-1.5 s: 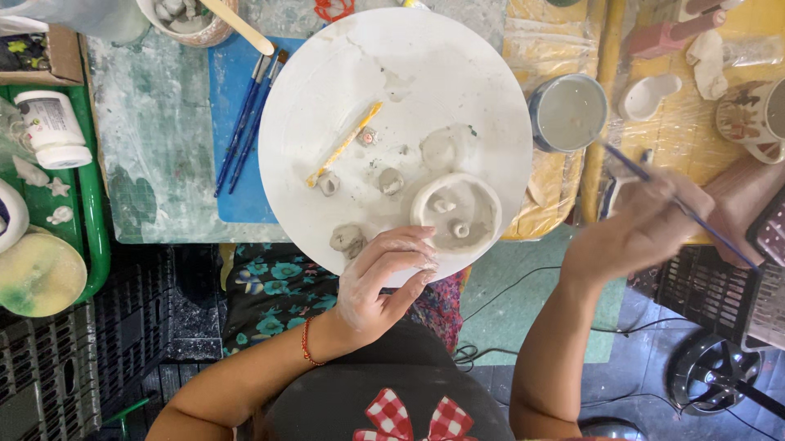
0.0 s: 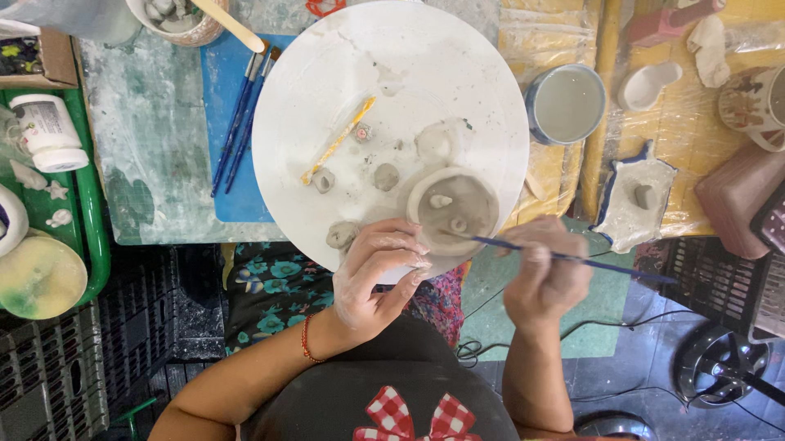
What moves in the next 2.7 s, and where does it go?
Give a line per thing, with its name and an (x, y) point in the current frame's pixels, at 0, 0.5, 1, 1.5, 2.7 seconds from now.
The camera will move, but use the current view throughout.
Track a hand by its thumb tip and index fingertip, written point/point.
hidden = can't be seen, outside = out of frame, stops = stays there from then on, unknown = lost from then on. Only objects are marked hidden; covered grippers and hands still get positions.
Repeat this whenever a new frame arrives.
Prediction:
blue-handled paintbrush: (558, 256) (597, 300) (536, 361) (519, 360) (553, 250)
left hand: (425, 269)/(418, 258) (417, 278)/(413, 268) (418, 269)/(428, 277) (423, 277)/(431, 268) (454, 259)/(430, 182)
right hand: (538, 242)/(533, 239) (616, 308)/(611, 297) (555, 384)/(565, 355) (526, 365)/(547, 356) (534, 227)/(548, 229)

